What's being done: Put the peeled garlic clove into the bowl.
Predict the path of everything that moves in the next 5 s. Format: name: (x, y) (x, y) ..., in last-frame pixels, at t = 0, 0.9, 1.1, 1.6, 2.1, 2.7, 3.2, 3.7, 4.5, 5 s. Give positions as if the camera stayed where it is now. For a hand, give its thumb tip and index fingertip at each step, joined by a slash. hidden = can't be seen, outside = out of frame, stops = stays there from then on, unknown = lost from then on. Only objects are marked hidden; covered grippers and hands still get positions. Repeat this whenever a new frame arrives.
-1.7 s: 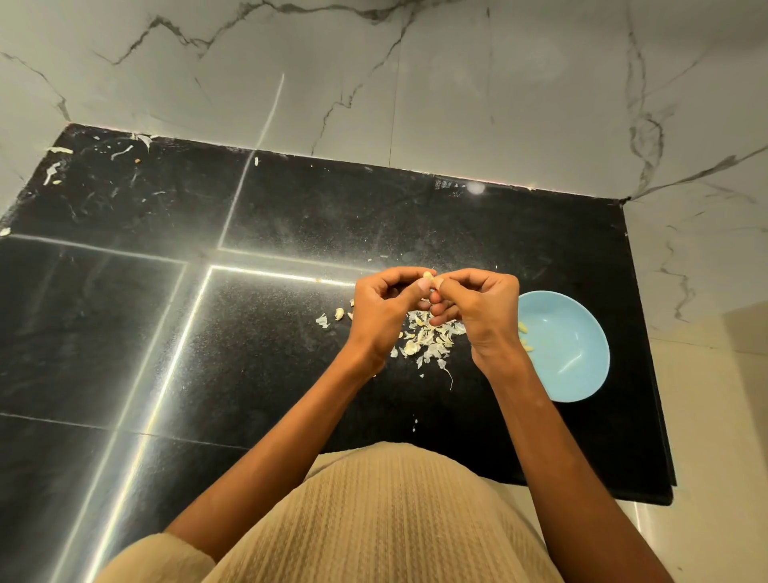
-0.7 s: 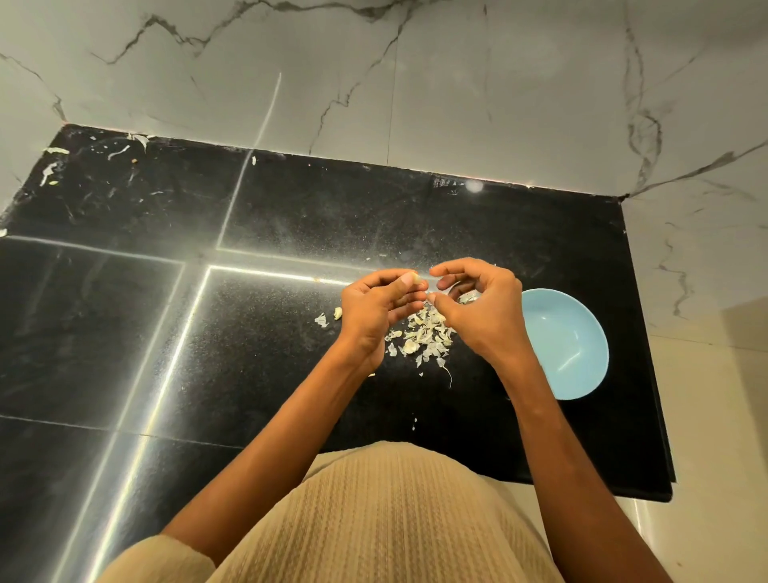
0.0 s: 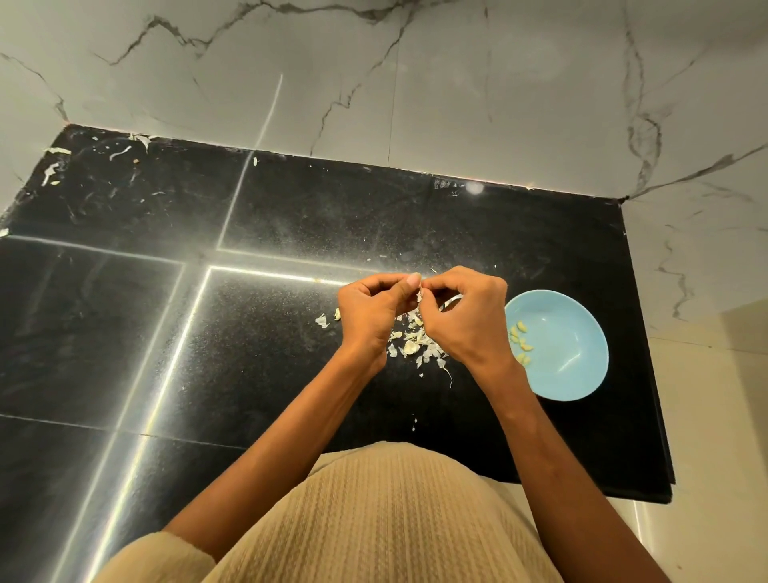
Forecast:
right hand: (422, 288)/(419, 287) (435, 280)/(433, 279) (438, 282)/(434, 281) (449, 280)/(443, 287) (427, 281)/(426, 275) (428, 286)/(425, 285) (435, 283)/(432, 285) (432, 282)/(431, 285) (442, 284)/(443, 295) (442, 283)/(443, 281)

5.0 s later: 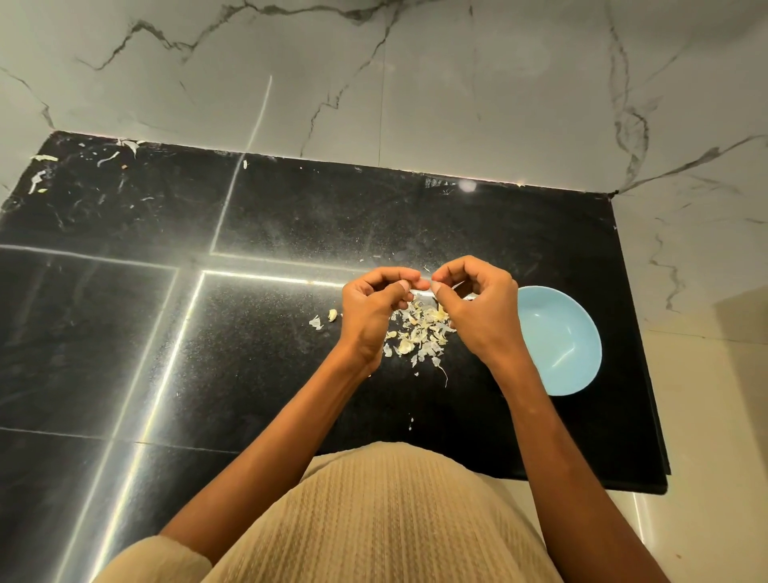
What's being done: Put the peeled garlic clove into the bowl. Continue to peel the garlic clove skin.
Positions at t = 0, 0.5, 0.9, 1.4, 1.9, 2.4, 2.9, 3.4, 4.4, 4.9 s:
small pale garlic clove: (426, 285) (435, 289) (481, 314) (526, 330) (508, 338) stops
garlic clove with papery skin: hidden hidden hidden (354, 314) (354, 314) (354, 315) (355, 316) (355, 316) (358, 303) (378, 304)
left hand: (405, 288)/(416, 279) (428, 302)/(432, 272) (471, 326)/(474, 289) (488, 359)/(499, 323) (381, 339)/(393, 317) (335, 340)/(341, 310) (329, 340)/(335, 310) (329, 341)/(338, 312) (346, 319)/(351, 300) (376, 305)/(381, 302)
right hand: (435, 282)/(435, 280) (437, 284)/(435, 288) (487, 310)/(486, 306) (530, 327)/(531, 318) (421, 322)/(408, 311) (359, 322)/(350, 317) (358, 326)/(354, 318) (359, 323)/(357, 309) (353, 308)/(360, 304) (381, 301)/(380, 300)

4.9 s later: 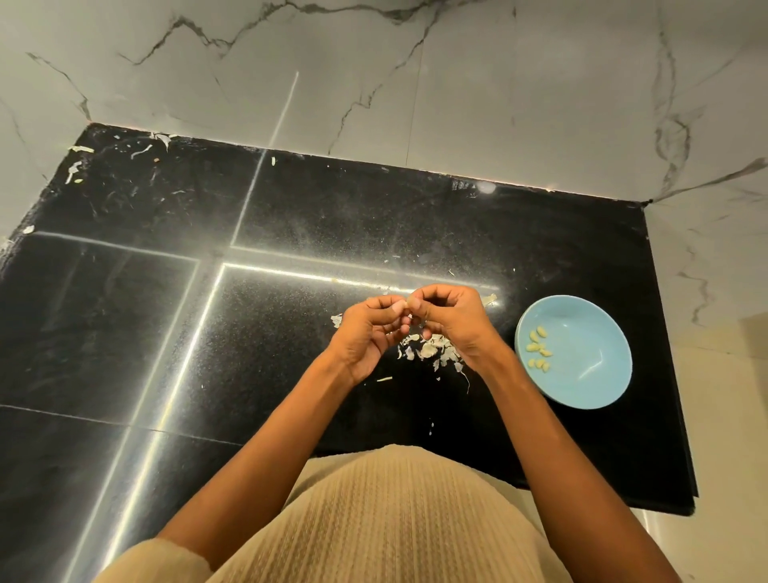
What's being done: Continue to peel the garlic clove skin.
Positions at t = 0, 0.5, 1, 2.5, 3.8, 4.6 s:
garlic clove with papery skin: (406, 308) (417, 301) (428, 289) (431, 289) (442, 295) (448, 290)
left hand: (404, 308)/(409, 305) (415, 303)/(425, 305) (426, 299)/(436, 283) (425, 282)/(431, 279) (441, 293)/(442, 295) (445, 292)/(446, 291)
right hand: (409, 305)/(408, 303) (417, 299)/(418, 304) (430, 287)/(432, 292) (439, 293)/(447, 295) (446, 296)/(443, 298) (452, 291)/(449, 295)

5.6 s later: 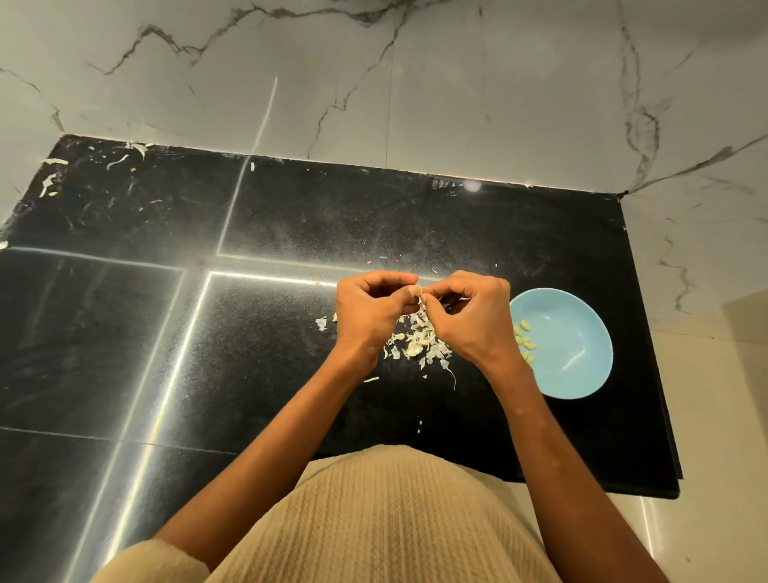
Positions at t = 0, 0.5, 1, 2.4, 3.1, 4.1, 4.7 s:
garlic clove with papery skin: (418, 291) (423, 290) (422, 287) (409, 282) (420, 287) (449, 243) (449, 248)
left hand: (415, 290)/(414, 281) (417, 289)/(418, 283) (410, 286)/(414, 278) (404, 277)/(408, 283) (417, 285)/(415, 289) (445, 236)/(447, 238) (445, 240)/(445, 246)
right hand: (425, 294)/(423, 293) (427, 291)/(424, 293) (425, 288)/(428, 294) (429, 298)/(432, 308) (422, 287)/(422, 289) (452, 247)/(450, 241) (450, 251)/(449, 250)

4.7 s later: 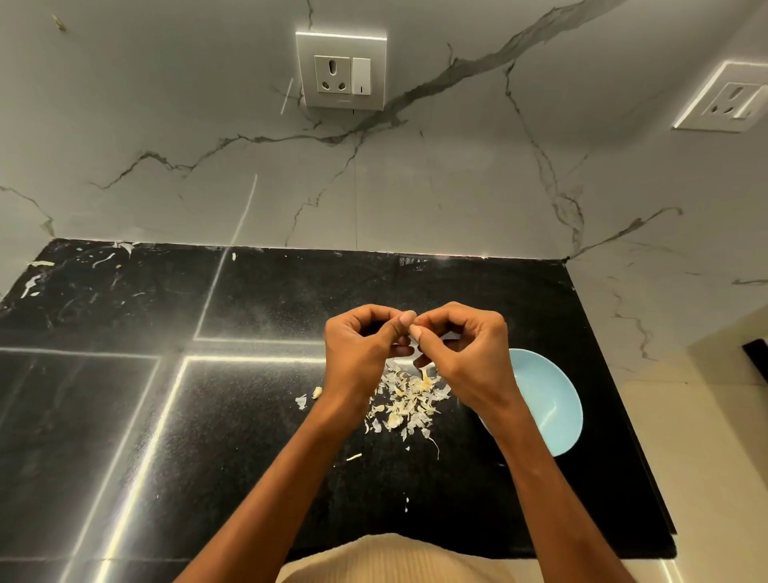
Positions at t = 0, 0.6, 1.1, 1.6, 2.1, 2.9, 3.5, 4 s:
left hand: (408, 315)/(408, 320) (406, 323)/(406, 330) (403, 320)/(409, 334) (409, 333)/(411, 329) (405, 334)/(416, 328) (394, 323)/(402, 325) (398, 328)/(409, 321) (404, 330)/(408, 319)
right hand: (413, 325)/(412, 323) (408, 335)/(407, 331) (408, 330)/(407, 329) (411, 331)/(409, 329) (419, 330)/(417, 329) (411, 334)/(416, 343) (411, 326)/(413, 322) (409, 332)/(411, 326)

